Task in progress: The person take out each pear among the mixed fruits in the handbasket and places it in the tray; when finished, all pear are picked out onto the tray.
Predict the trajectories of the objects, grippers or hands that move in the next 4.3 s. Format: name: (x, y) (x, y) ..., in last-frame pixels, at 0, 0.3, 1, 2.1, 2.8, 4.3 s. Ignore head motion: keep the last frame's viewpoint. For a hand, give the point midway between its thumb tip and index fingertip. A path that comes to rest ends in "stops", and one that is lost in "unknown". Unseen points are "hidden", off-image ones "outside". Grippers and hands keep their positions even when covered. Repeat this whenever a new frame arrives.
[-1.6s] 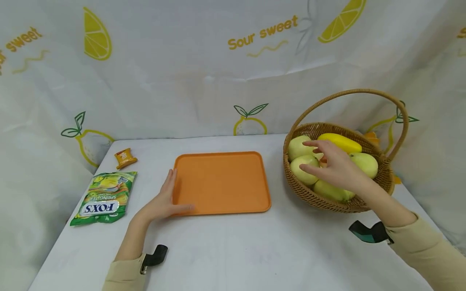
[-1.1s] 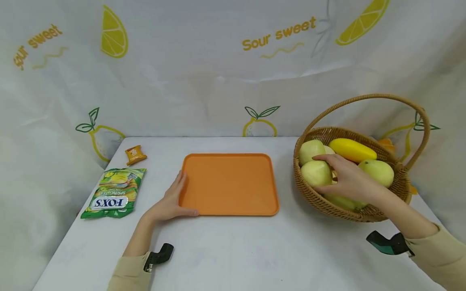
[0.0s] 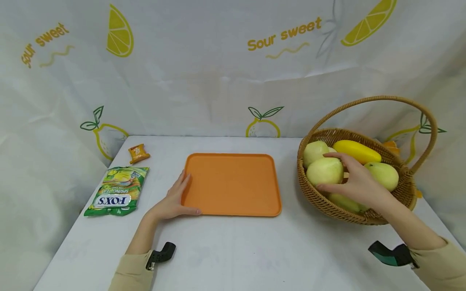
pale yellow-green pear: (325, 173) (327, 169) (279, 160) (230, 162) (209, 161) (200, 157)
right hand: (329, 170) (332, 164) (281, 155) (233, 162) (215, 160) (206, 157)

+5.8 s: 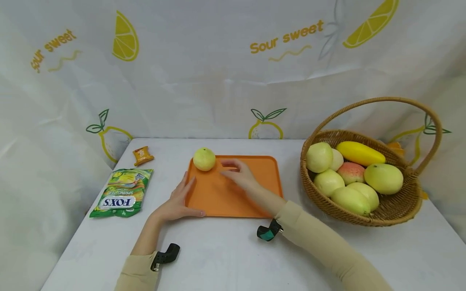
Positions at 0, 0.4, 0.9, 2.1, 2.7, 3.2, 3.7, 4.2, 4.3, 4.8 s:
pale yellow-green pear: (319, 157) (319, 157) (319, 157) (319, 157) (319, 157) (319, 157) (318, 157) (320, 156) (321, 154) (328, 153)
right hand: (226, 168) (236, 175) (256, 182) (303, 175) (330, 149) (329, 149) (323, 153) (324, 155) (324, 154) (331, 150)

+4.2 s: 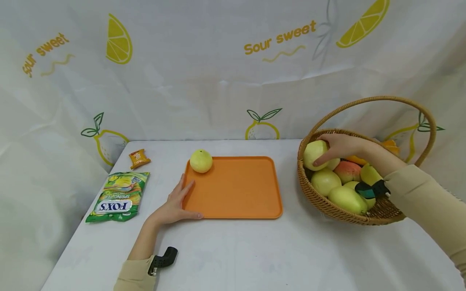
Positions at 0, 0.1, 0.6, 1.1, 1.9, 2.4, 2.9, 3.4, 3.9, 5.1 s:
pale yellow-green pear: (316, 155) (317, 154) (324, 152) (330, 156) (307, 163) (280, 166) (264, 170) (252, 168) (242, 165) (231, 161)
right hand: (320, 155) (320, 153) (327, 149) (337, 153) (312, 161) (285, 164) (270, 168) (257, 166) (247, 164) (235, 160)

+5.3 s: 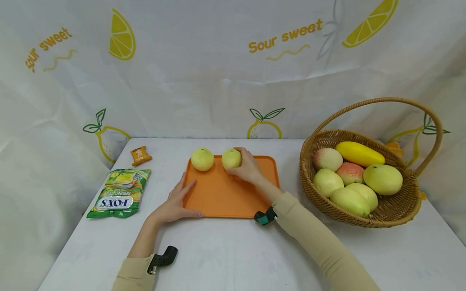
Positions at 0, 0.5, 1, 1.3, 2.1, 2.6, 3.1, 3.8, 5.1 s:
right hand: (236, 159) (238, 160) (244, 160) (246, 164) (262, 173) (288, 176) (323, 173) (349, 194) (349, 197)

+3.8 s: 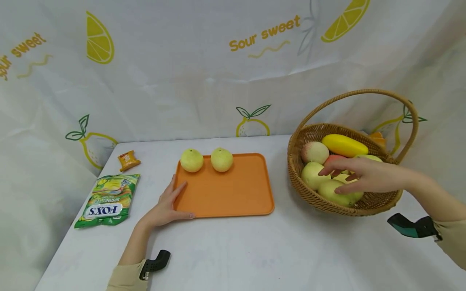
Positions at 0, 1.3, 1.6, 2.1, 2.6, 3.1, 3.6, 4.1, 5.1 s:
yellow-green pear with stem: (336, 193) (334, 192) (333, 193) (334, 194) (333, 187) (324, 176) (311, 165) (294, 162) (250, 172)
right hand: (334, 186) (335, 188) (342, 187) (344, 197) (336, 191) (327, 175) (314, 159) (297, 158) (256, 167)

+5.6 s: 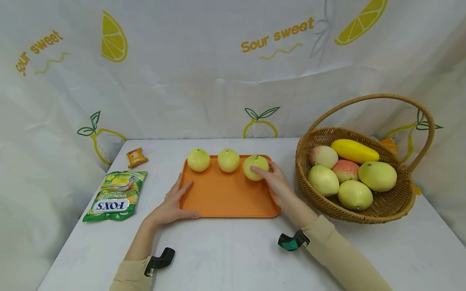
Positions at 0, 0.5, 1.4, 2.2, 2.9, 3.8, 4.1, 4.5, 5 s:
right hand: (263, 163) (265, 158) (263, 156) (267, 160) (265, 182) (289, 191) (312, 184) (336, 178) (363, 168)

